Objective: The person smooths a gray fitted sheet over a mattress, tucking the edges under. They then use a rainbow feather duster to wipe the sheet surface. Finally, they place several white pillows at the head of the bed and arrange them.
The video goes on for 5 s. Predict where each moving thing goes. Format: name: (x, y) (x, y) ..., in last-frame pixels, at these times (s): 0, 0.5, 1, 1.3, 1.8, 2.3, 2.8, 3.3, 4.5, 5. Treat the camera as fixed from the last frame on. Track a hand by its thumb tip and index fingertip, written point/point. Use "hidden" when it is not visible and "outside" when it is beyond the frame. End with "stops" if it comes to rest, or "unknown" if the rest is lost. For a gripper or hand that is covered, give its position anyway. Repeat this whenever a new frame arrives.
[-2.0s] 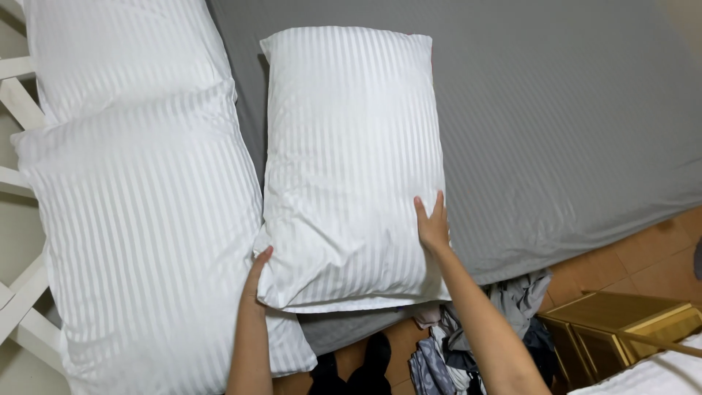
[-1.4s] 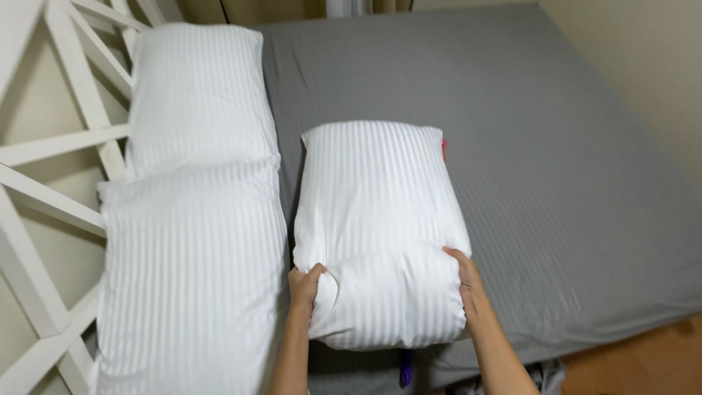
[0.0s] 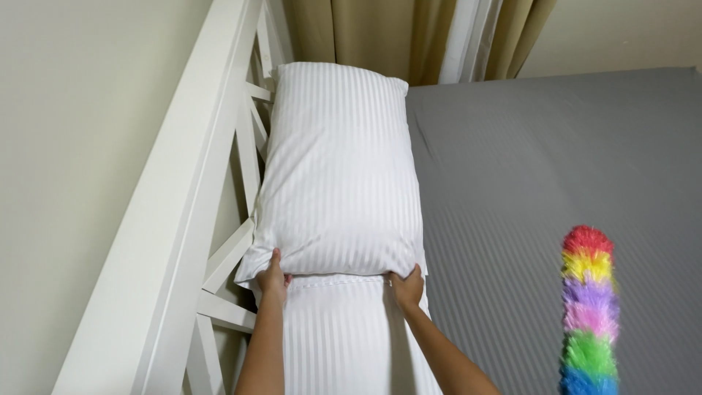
white striped pillow: (340, 173) (343, 169) (376, 186) stops
left hand: (276, 249)/(281, 263) (291, 270)/(293, 274) (350, 345)/(320, 320) (423, 394)/(392, 352) outside outside outside outside outside outside
right hand: (389, 271)/(414, 256) (392, 266)/(404, 251) (394, 348)/(411, 322) outside/(494, 377) outside outside outside outside unknown

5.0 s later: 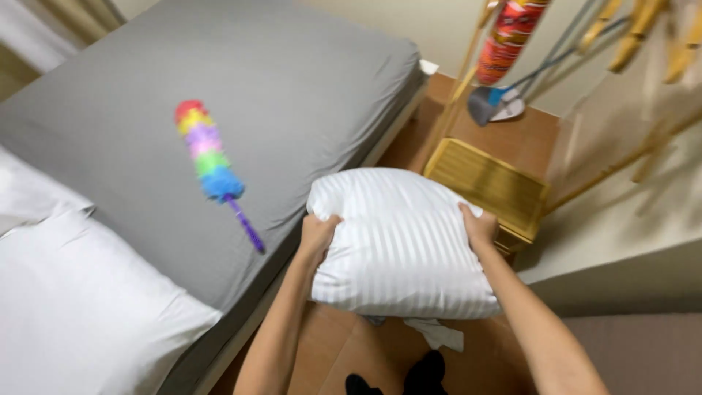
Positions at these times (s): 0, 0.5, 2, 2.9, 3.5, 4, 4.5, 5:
white striped pillow: (397, 241) (247, 140) (189, 172) (181, 176) (205, 181) (190, 157) (189, 161) (188, 163)
left hand: (338, 220)/(339, 216) (180, 176)/(184, 179) (164, 195)/(146, 196) (170, 154)/(148, 150) (158, 183)/(139, 194) (223, 190)/(197, 174) (182, 209)/(159, 212) (210, 205)/(184, 202)
right hand: (459, 203)/(471, 208) (335, 114)/(337, 133) (240, 142)/(253, 130) (176, 135)/(176, 123) (189, 126)/(219, 120) (221, 186)/(229, 153) (249, 167)/(253, 153) (248, 187)/(251, 163)

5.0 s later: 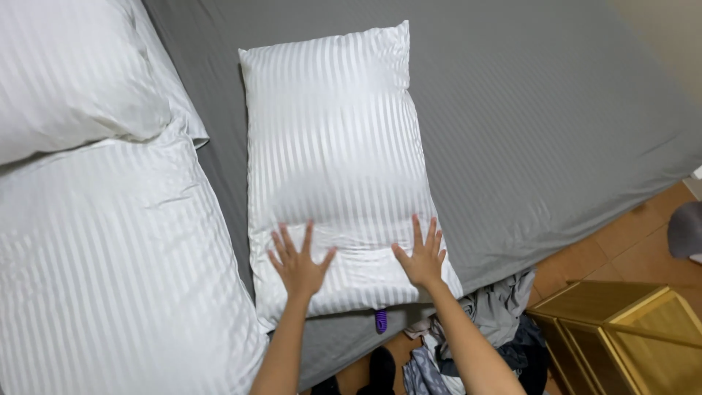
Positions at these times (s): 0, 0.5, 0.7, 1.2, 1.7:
white striped pillow: (340, 176) (346, 177) (339, 202) (107, 319) (78, 322)
left hand: (335, 250)/(308, 224) (291, 218)/(275, 219) (262, 223)/(247, 216) outside (109, 369)/(37, 348)
right hand: (390, 249)/(413, 218) (415, 205)/(413, 212) (424, 205)/(408, 204) (281, 294)/(260, 290) (195, 317)/(214, 272)

